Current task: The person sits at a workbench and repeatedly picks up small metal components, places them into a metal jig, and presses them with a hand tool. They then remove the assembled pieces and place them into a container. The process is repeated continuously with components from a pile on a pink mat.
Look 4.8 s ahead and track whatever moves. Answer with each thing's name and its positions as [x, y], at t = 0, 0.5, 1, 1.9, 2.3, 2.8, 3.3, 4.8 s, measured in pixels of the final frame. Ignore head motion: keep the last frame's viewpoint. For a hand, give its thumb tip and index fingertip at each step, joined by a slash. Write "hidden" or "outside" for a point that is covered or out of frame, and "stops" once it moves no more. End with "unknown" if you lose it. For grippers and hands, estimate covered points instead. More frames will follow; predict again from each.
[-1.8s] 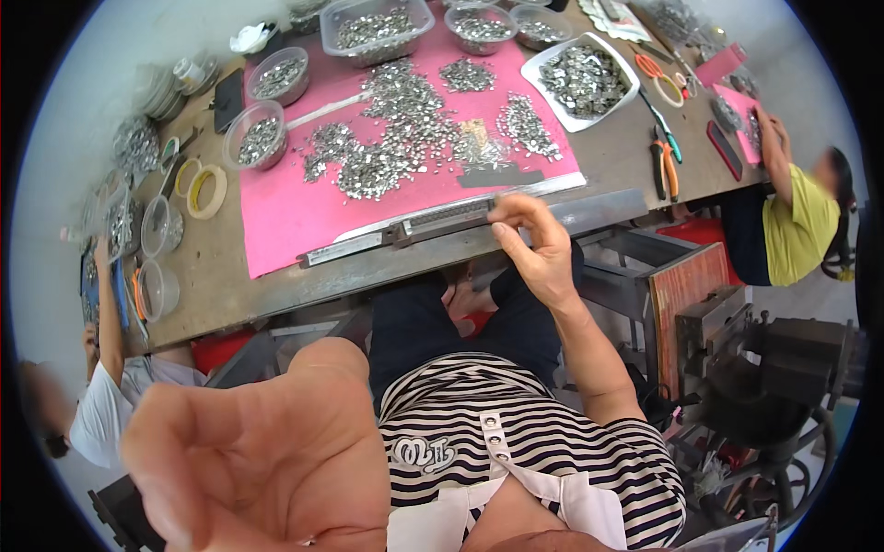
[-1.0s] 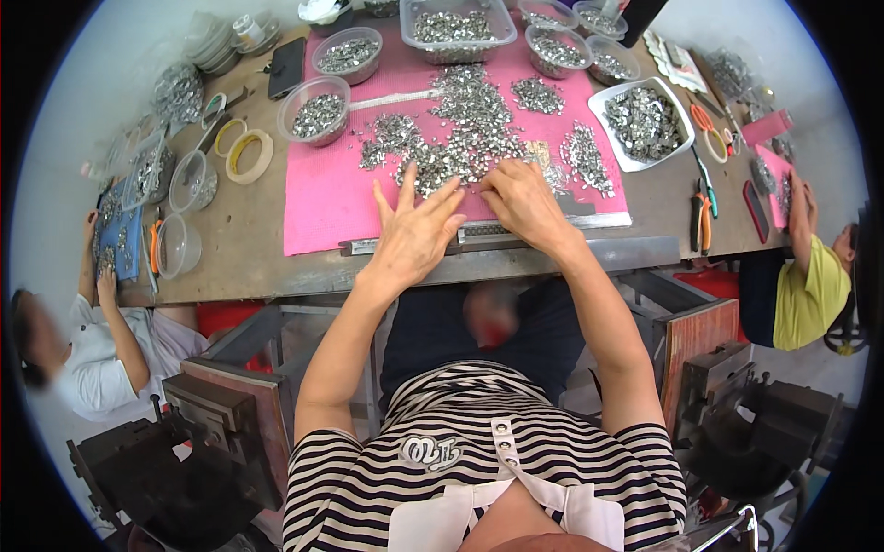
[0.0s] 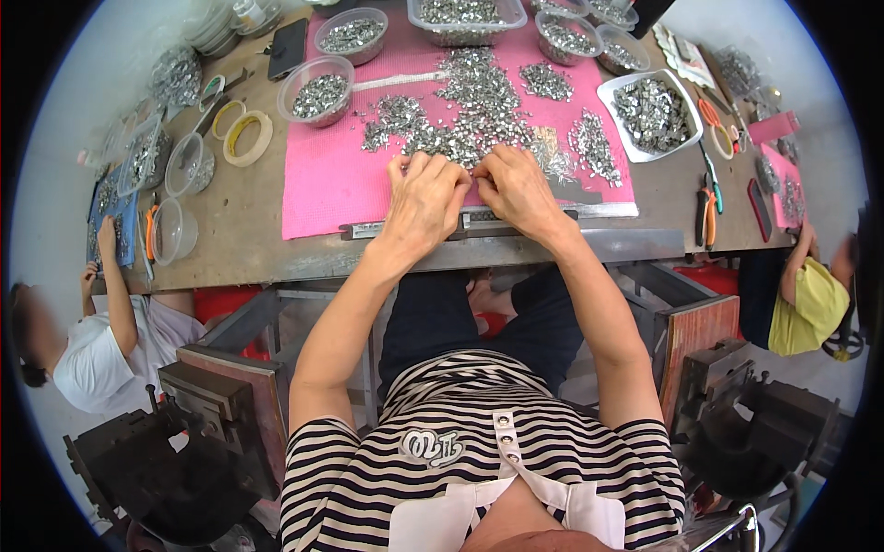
left hand: [462, 189]/[462, 183] [468, 223]/[468, 213] [462, 210]/[458, 201] [435, 188]/[436, 183] [480, 220]/[478, 214] [470, 202]/[455, 164] [461, 203]/[457, 188] [452, 189]/[451, 181]
right hand: [482, 180]/[482, 176] [490, 221]/[491, 213] [482, 176]/[480, 170] [500, 212]/[503, 210] [500, 220]/[503, 212] [483, 173]/[472, 159] [504, 184]/[499, 176] [487, 182]/[486, 176]

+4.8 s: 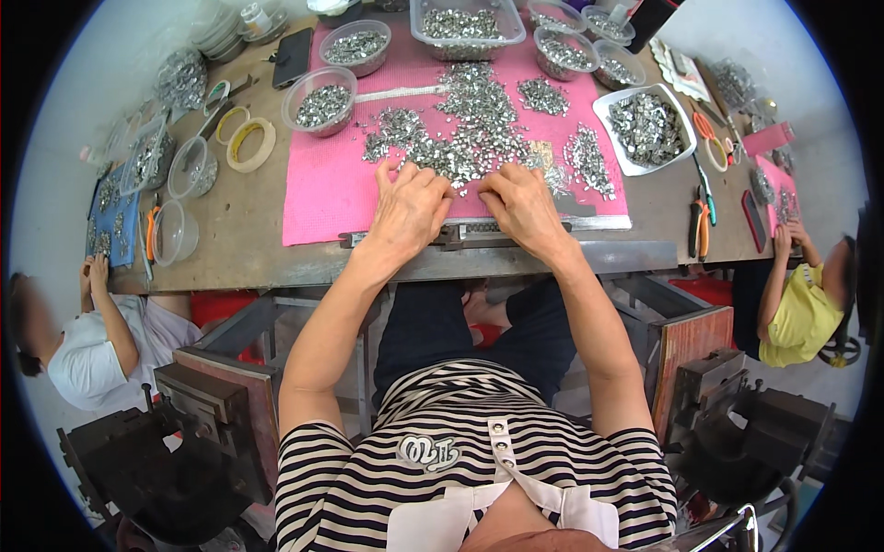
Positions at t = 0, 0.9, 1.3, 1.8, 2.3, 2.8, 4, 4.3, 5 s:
left hand: [449, 200]/[449, 192] [454, 211]/[455, 208] [487, 230]/[487, 224] [442, 205]/[443, 198] [454, 192]/[458, 186] [445, 203]/[444, 198] [500, 229]/[501, 220] [484, 199]/[482, 167] [464, 200]/[464, 191]
right hand: [483, 193]/[482, 188] [503, 231]/[507, 225] [511, 219]/[511, 213] [468, 190]/[468, 185] [511, 229]/[516, 222] [501, 198]/[501, 191] [520, 231]/[523, 225] [528, 212]/[524, 194] [523, 208]/[513, 195]

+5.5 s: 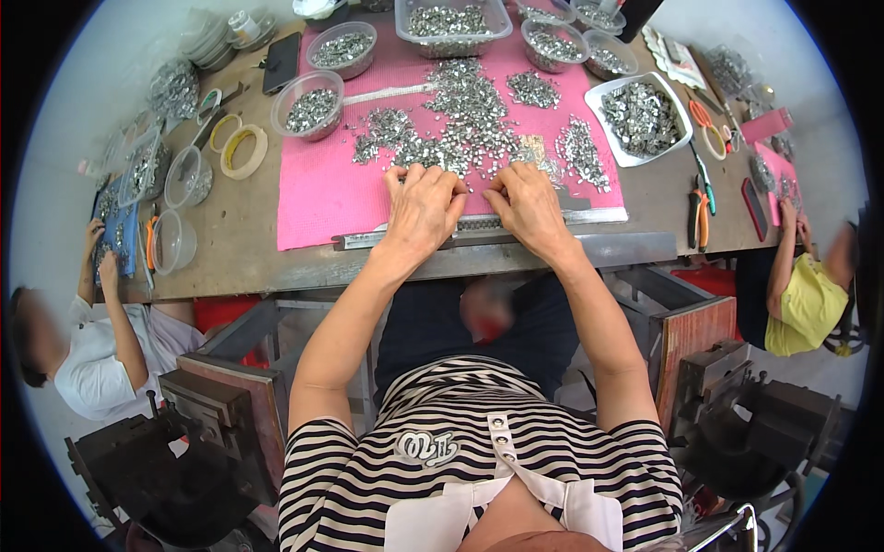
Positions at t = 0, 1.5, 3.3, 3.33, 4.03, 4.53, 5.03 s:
left hand: [461, 197]/[458, 191] [459, 228]/[458, 221] [465, 229]/[461, 218] [466, 228]/[460, 217] [463, 224]/[459, 221] [469, 209]/[467, 202] [483, 212]/[480, 204]
right hand: [490, 193]/[498, 189] [482, 225]/[483, 218] [492, 218]/[494, 215] [492, 220]/[493, 217] [502, 195]/[491, 177] [507, 191]/[503, 183] [506, 218]/[507, 211]

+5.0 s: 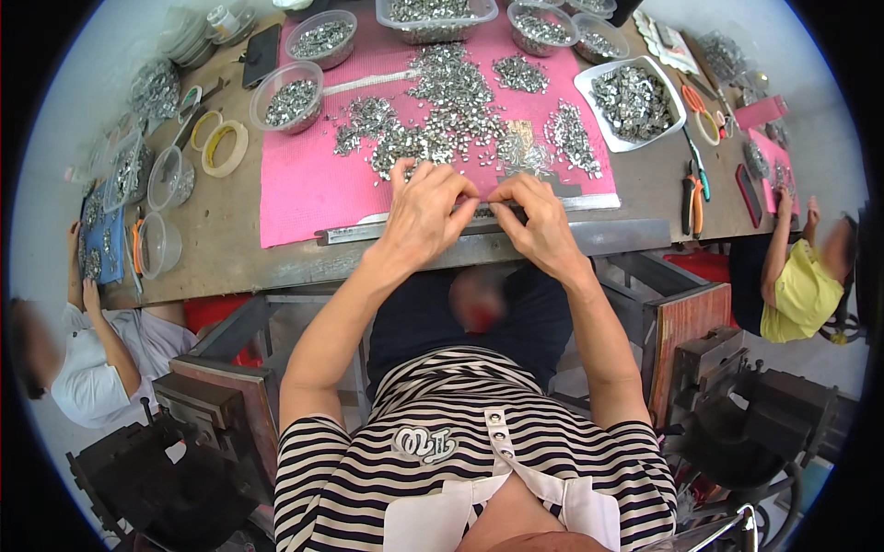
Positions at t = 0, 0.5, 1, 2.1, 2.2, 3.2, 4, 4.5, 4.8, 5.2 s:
left hand: [470, 201]/[467, 192] [473, 189]/[471, 181] [479, 161]/[472, 158] [488, 215]/[485, 210] [486, 213]/[483, 208] [460, 174]/[457, 166] [493, 212]/[497, 203] [495, 206]/[498, 197] [490, 203]/[498, 194] [497, 204]/[500, 195]
right hand: [495, 207]/[495, 199] [501, 191]/[498, 181] [499, 183]/[502, 178] [495, 175]/[498, 170] [502, 192]/[506, 188] [494, 169]/[497, 166] [501, 168]/[503, 162] [517, 202]/[518, 198] stops

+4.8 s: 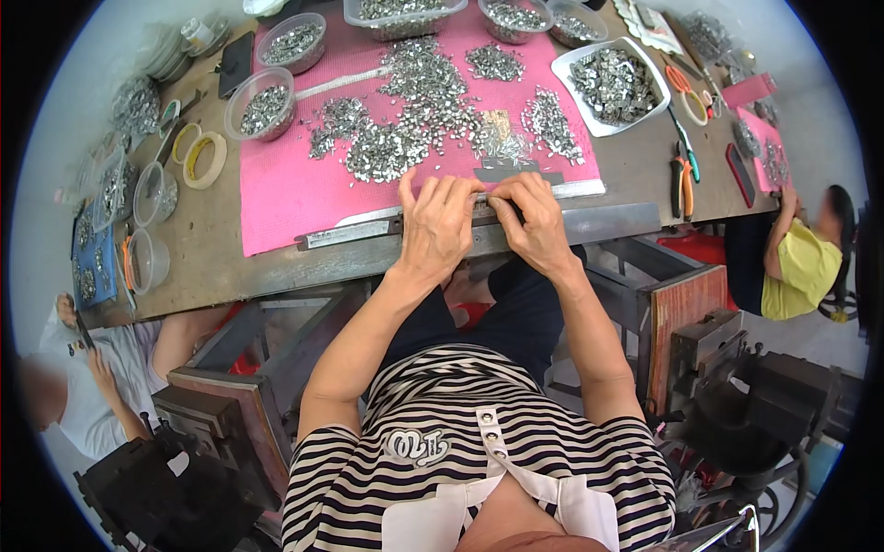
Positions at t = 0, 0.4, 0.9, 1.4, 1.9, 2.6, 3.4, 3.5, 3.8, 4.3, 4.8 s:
long hinged metal jig: [445, 214] [445, 214] [445, 214] [451, 214] [437, 216] [486, 221] [468, 218] [465, 219] [455, 220] stops
left hand: [470, 197]/[477, 187] [477, 198]/[480, 189] [484, 206]/[481, 196] [433, 203]/[430, 188] [323, 253]/[308, 233] [467, 230]/[472, 201] [473, 231]/[475, 211] [472, 235]/[474, 213] [450, 148]/[452, 132] [430, 72]/[427, 70] [416, 67]/[414, 61]
right hand: [494, 202]/[495, 198] [499, 200]/[501, 195] [498, 201]/[497, 187] [501, 202]/[499, 183] [506, 197]/[509, 181] [531, 218]/[528, 202] [511, 251]/[530, 220] [532, 184]/[529, 171] [481, 81]/[478, 76] stops

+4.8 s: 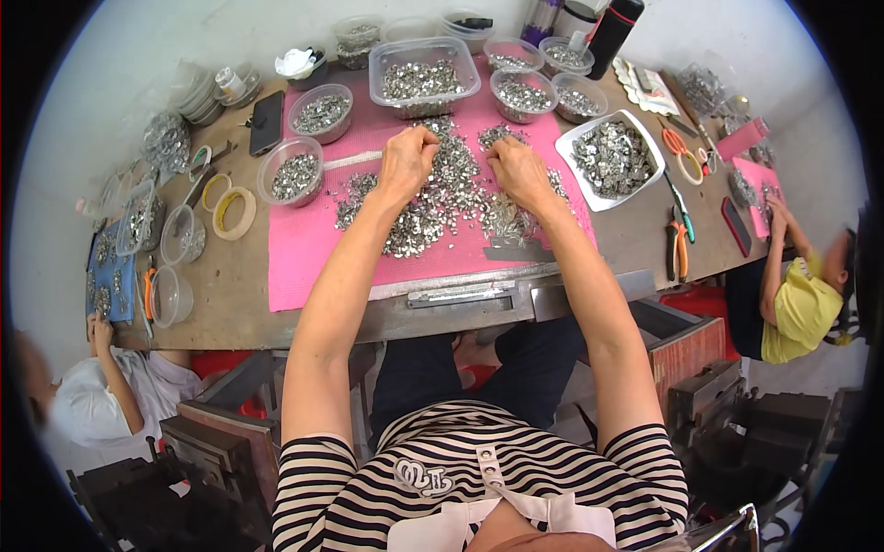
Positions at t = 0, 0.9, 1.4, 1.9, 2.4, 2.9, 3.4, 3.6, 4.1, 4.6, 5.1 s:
left hand: [433, 145]/[432, 138] [458, 252]/[459, 245] [460, 263]/[462, 259] [462, 263]/[464, 259] [487, 288]/[488, 283] [494, 294]/[490, 285] [450, 158]/[449, 149] [452, 158]/[448, 153] [463, 242]/[460, 239] [462, 257]/[460, 252] [461, 260]/[460, 256]
right hand: [489, 160]/[493, 156] [504, 239]/[502, 235] [505, 268]/[506, 264] [503, 287]/[505, 282] [519, 279]/[514, 269] [517, 221]/[510, 213] [479, 155]/[483, 153] [487, 207]/[489, 207] [490, 248]/[490, 243] [492, 252]/[494, 245] [490, 263]/[494, 254]

